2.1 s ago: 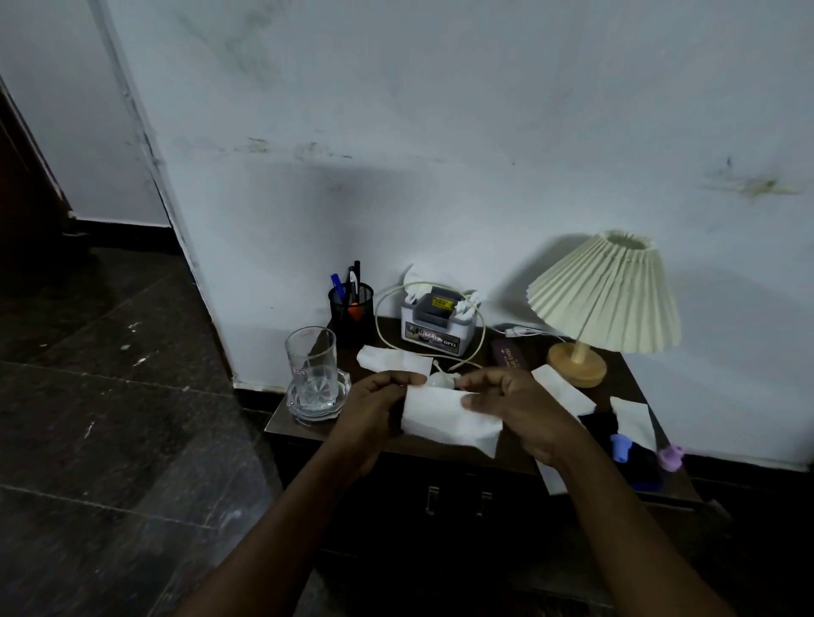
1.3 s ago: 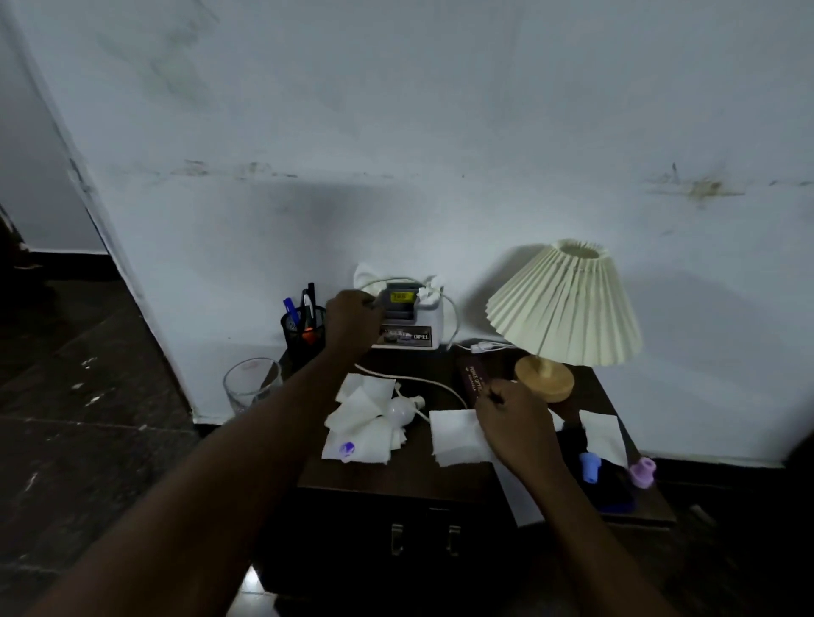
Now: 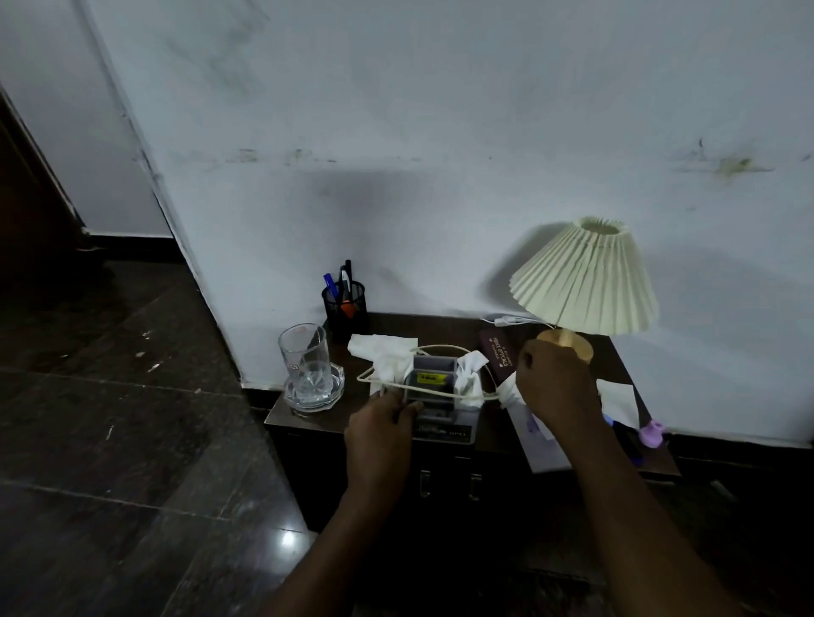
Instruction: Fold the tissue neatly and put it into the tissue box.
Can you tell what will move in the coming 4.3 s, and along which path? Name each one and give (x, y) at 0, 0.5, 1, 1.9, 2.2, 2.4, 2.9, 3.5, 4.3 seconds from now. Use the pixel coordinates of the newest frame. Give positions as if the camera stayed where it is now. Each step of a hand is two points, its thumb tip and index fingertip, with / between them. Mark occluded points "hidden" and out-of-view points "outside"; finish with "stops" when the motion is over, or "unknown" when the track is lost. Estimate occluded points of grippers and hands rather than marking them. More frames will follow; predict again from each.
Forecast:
white folded tissue: (510, 391) (509, 347) (461, 348) (351, 337) (301, 327) (307, 324) (354, 324) (405, 357) (435, 404)
white folded tissue: (380, 345) (380, 345) (380, 345) (380, 345) (380, 345) (342, 337) (404, 296) (450, 368) (418, 406)
left hand: (418, 402)/(410, 407) (362, 388)/(378, 385) (370, 349)/(352, 353) (335, 341)/(335, 335) (301, 337)/(311, 327) (302, 333)/(316, 320) (355, 333)/(353, 324) (401, 366)/(389, 344) (436, 379)/(442, 377)
right hand: (534, 361)/(530, 371) (542, 341)/(535, 337) (481, 348)/(484, 338) (441, 313)/(435, 313) (389, 338)/(377, 353) (377, 352)/(385, 354) (477, 274)/(442, 283) (484, 344)/(478, 330) (452, 369)/(448, 352)

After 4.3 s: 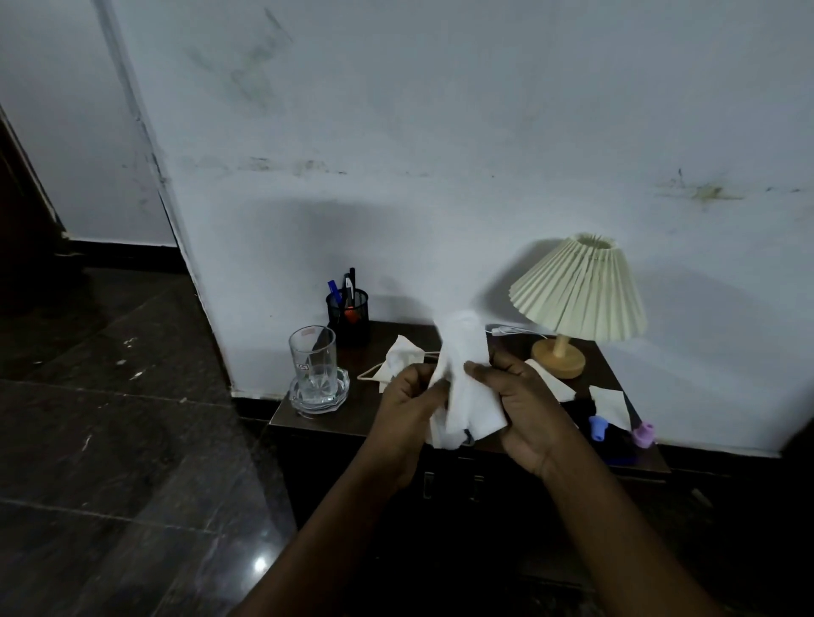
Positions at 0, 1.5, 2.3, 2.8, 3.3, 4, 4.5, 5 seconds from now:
white folded tissue: (448, 401) (404, 388) (400, 377) (393, 357) (406, 384) (447, 387) (450, 387) (438, 383)
white folded tissue: (471, 375) (460, 370) (454, 363) (451, 364) (464, 376) (453, 381) stops
left hand: (450, 376)/(454, 375) (388, 360)/(416, 343) (388, 349)/(430, 349) (416, 361)/(423, 355) (396, 348)/(435, 355) (409, 347)/(442, 352) (427, 367)/(438, 358) (415, 363)/(432, 359)
right hand: (465, 366)/(460, 352) (469, 371)/(468, 339) (462, 366)/(458, 352) (516, 336)/(478, 337) (481, 355)/(476, 349) (465, 364)/(464, 359) (468, 362)/(468, 356) (464, 355)/(466, 348)

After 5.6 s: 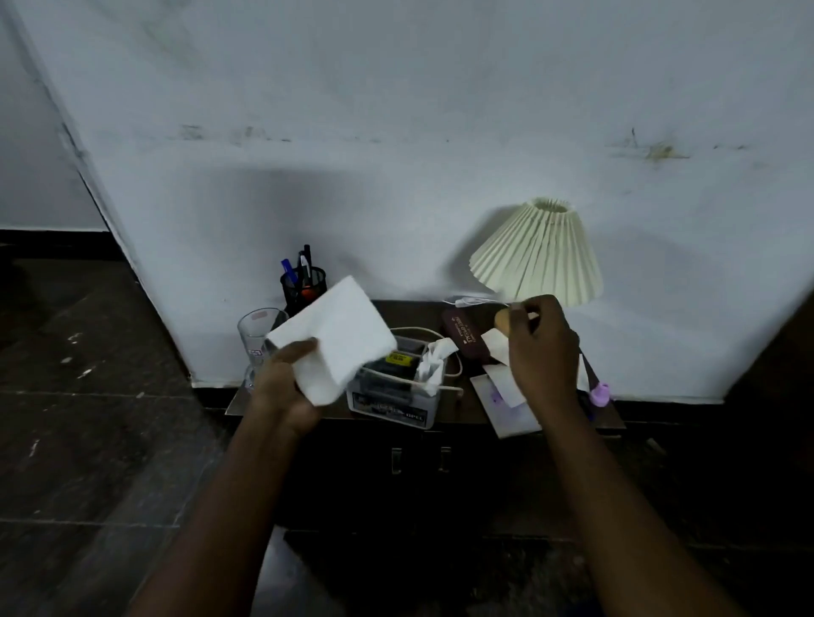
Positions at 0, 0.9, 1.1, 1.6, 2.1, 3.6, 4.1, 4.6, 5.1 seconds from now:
white folded tissue: (334, 338) (293, 352) (323, 384) (335, 349) (393, 393) (369, 394) (390, 365) (396, 360) (396, 355)
crumpled white tissue: hidden (353, 334) (358, 323) (451, 321) (397, 344) (406, 345) (395, 359) (399, 356) (399, 351)
left hand: (322, 343)/(329, 331) (291, 330)/(307, 324) (303, 318)/(345, 335) (308, 342)/(268, 320) (378, 347)/(349, 307) (363, 358)/(375, 338) (363, 321)/(388, 322) (374, 338)/(381, 323) (367, 336)/(376, 322)
right hand: (518, 303)/(518, 313) (354, 346)/(353, 320) (359, 315)/(365, 316) (448, 291)/(439, 302) (425, 307)/(424, 318) (447, 298)/(450, 291) (422, 317)/(424, 315) (429, 314)/(435, 305) (416, 319)/(407, 320)

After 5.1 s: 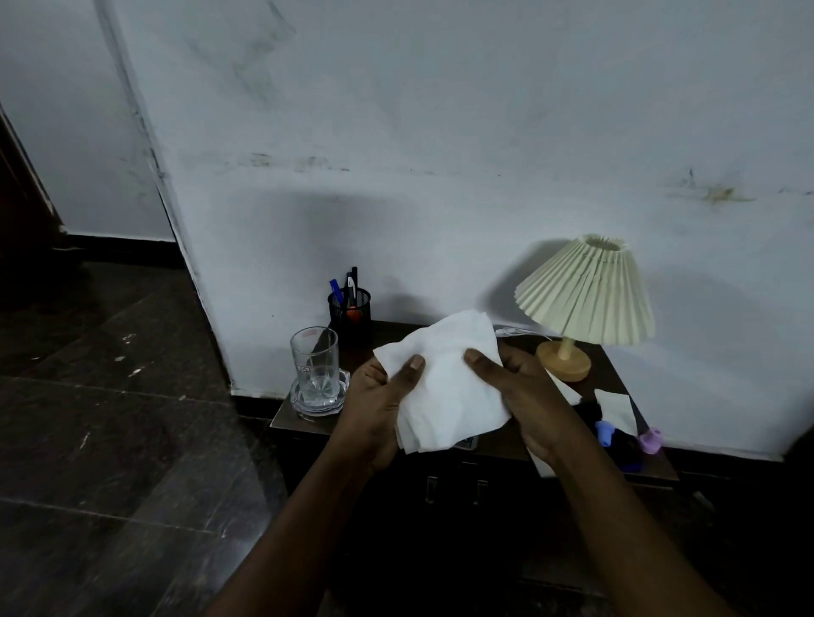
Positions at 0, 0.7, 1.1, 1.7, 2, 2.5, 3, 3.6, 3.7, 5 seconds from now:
white folded tissue: (445, 384) (443, 376) (455, 382) (457, 384) (388, 337) (410, 365) (435, 358) (462, 438) (462, 434) (459, 392)
crumpled white tissue: (474, 387) (474, 387) (474, 387) (474, 387) (474, 387) (480, 375) (514, 352) (502, 341) (488, 373) (509, 357)
left hand: (418, 363)/(426, 349) (418, 374)/(406, 345) (444, 408)/(442, 358) (432, 392)/(437, 354) (377, 350)/(368, 332) (398, 381)/(392, 348) (414, 355)/(423, 345) (424, 350)/(467, 368) (416, 349)/(459, 361) (432, 370)/(440, 368)
right hand: (469, 350)/(458, 349) (473, 345)/(467, 349) (486, 344)/(477, 339) (498, 335)/(482, 344) (511, 354)/(505, 359) (492, 354)/(489, 356) (534, 315)/(511, 310) (521, 296)/(500, 281) (531, 306)/(515, 298) (500, 339)/(499, 316)

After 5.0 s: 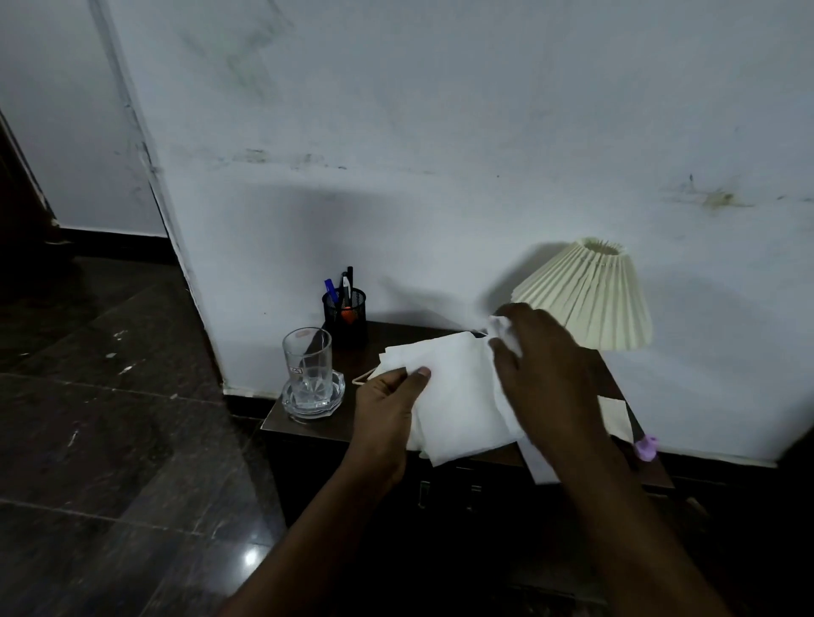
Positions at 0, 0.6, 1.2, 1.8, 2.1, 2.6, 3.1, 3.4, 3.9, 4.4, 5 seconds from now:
white folded tissue: (454, 397) (424, 353) (424, 356) (444, 388) (445, 391) (465, 441) (471, 444) (468, 439) (462, 412) (457, 388) (462, 403)
crumpled white tissue: (505, 363) (434, 408) (423, 401) (457, 394) (463, 385) (471, 454) (478, 447) (472, 443) (465, 414) (458, 390) hidden
left hand: (427, 374)/(435, 372) (415, 380)/(429, 375) (418, 372)/(432, 376) (410, 370)/(419, 366) (415, 373)/(423, 371) (384, 343)/(448, 374) (451, 379)/(449, 405) (442, 382)/(451, 398) (422, 369)/(401, 341) (435, 394)/(440, 376) (405, 384)/(431, 388)
right hand: (497, 344)/(495, 320) (431, 373)/(433, 362) (428, 414)/(438, 384) (485, 348)/(485, 367) (504, 336)/(501, 353) (451, 389)/(456, 397) (455, 389)/(460, 375) (455, 400)/(455, 373) (484, 370)/(469, 361) (472, 373)/(466, 357) (500, 395)/(491, 397)

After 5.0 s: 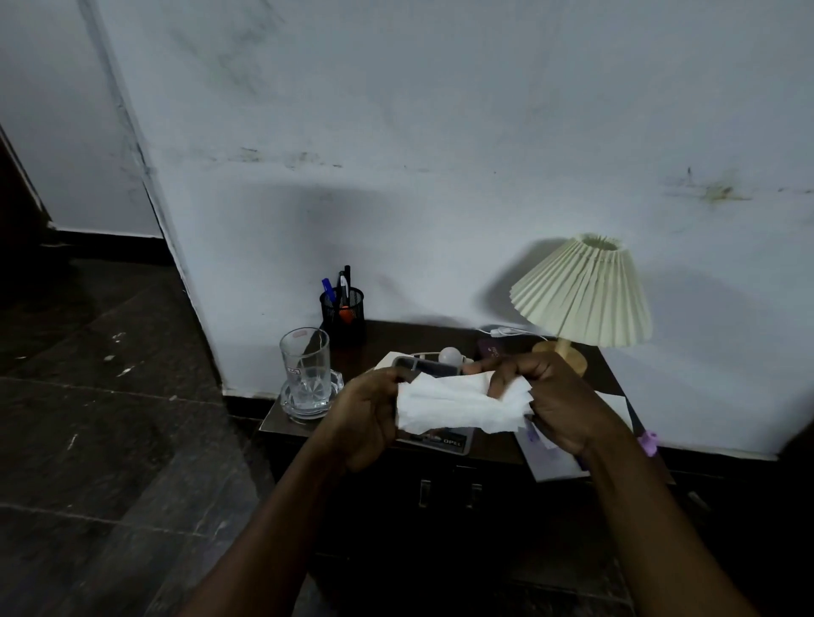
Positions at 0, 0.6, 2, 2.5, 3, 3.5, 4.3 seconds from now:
white folded tissue: (460, 402) (458, 340) (436, 333) (442, 333) (442, 337) (440, 337) (434, 348)
left hand: (404, 383)/(430, 387) (440, 363)/(419, 332) (425, 368)/(423, 313) (430, 357)/(421, 309) (426, 367)/(419, 309) (420, 363)/(418, 309) (425, 364)/(427, 328)
right hand: (499, 393)/(489, 395) (451, 351)/(458, 341) (443, 366)/(457, 361) (452, 370)/(460, 364) (447, 365)/(460, 367) (442, 364)/(451, 361) (439, 376)/(441, 363)

